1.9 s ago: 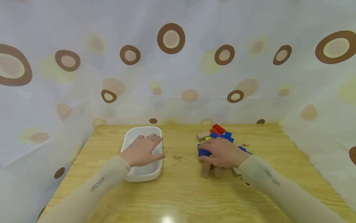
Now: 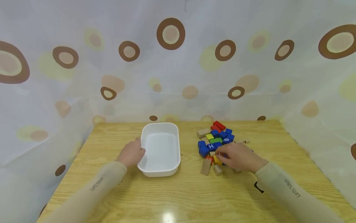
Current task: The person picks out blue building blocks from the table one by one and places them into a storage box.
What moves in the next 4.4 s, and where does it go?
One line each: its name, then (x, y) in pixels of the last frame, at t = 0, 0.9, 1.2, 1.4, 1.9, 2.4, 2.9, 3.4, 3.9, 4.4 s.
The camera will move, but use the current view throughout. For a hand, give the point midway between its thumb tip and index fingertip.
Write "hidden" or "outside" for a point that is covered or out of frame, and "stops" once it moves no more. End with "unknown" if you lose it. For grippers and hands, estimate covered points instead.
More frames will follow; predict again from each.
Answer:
white plastic storage box: (160, 149) (177, 148) stops
blue cube block: (204, 151) (204, 151) (204, 151) (204, 151) (207, 147) (190, 133) (175, 131) (174, 137) stops
left hand: (147, 143) (163, 143) stops
right hand: (219, 156) (212, 151) (205, 148) (204, 149) (205, 146) (191, 133) (178, 131) (177, 135) (177, 132) (194, 134)

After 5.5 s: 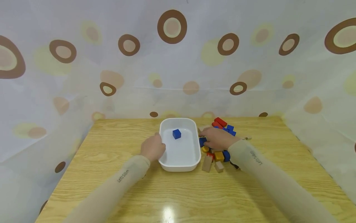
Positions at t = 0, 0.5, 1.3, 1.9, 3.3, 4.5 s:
blue cube block: (202, 142) (203, 140) (197, 131) (175, 132) (174, 145) (174, 145)
right hand: (204, 139) (203, 139) (198, 130) (177, 132) (182, 140) (215, 143)

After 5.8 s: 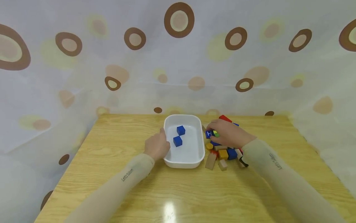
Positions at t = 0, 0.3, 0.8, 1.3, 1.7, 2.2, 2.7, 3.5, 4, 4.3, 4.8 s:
blue cube with white letter H: (209, 134) (197, 131) (178, 127) (173, 129) (172, 133) stops
right hand: (210, 135) (199, 132) (181, 126) (177, 128) (176, 132) (179, 130) (192, 133) (221, 144) (231, 152) (233, 155) (234, 153)

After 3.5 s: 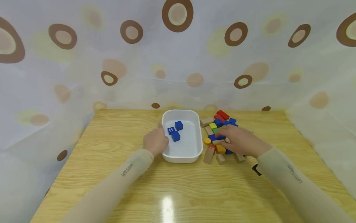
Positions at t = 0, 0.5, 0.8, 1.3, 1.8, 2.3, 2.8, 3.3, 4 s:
blue cube block: (229, 151) (229, 151) (231, 150) (231, 151) (221, 140) (199, 134) (188, 128) (184, 130) (186, 134)
right hand: (220, 140) (229, 149) (231, 152) (232, 150) (221, 142) (200, 135) (189, 129) (187, 131) (186, 131)

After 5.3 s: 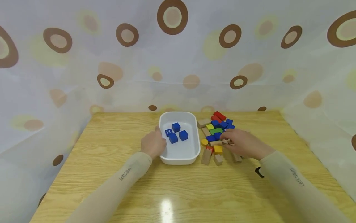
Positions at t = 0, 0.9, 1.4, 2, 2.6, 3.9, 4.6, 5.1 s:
blue cube block: hidden (242, 151) (241, 148) (218, 136) (190, 131) (174, 145) stops
right hand: (224, 143) (242, 150) (238, 146) (217, 139) (190, 134) (176, 143) (192, 140) (218, 141)

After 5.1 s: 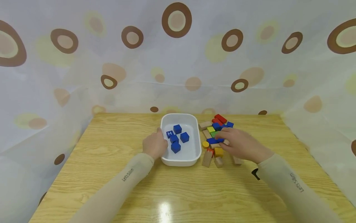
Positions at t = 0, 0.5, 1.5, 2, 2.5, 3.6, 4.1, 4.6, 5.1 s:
blue cube block: (250, 146) (250, 146) (250, 147) (247, 147) (223, 142) (182, 133) (183, 141) (185, 144) (185, 144)
right hand: (219, 143) (237, 148) (247, 146) (243, 147) (223, 144) (183, 135) (185, 142) (185, 140) (196, 137)

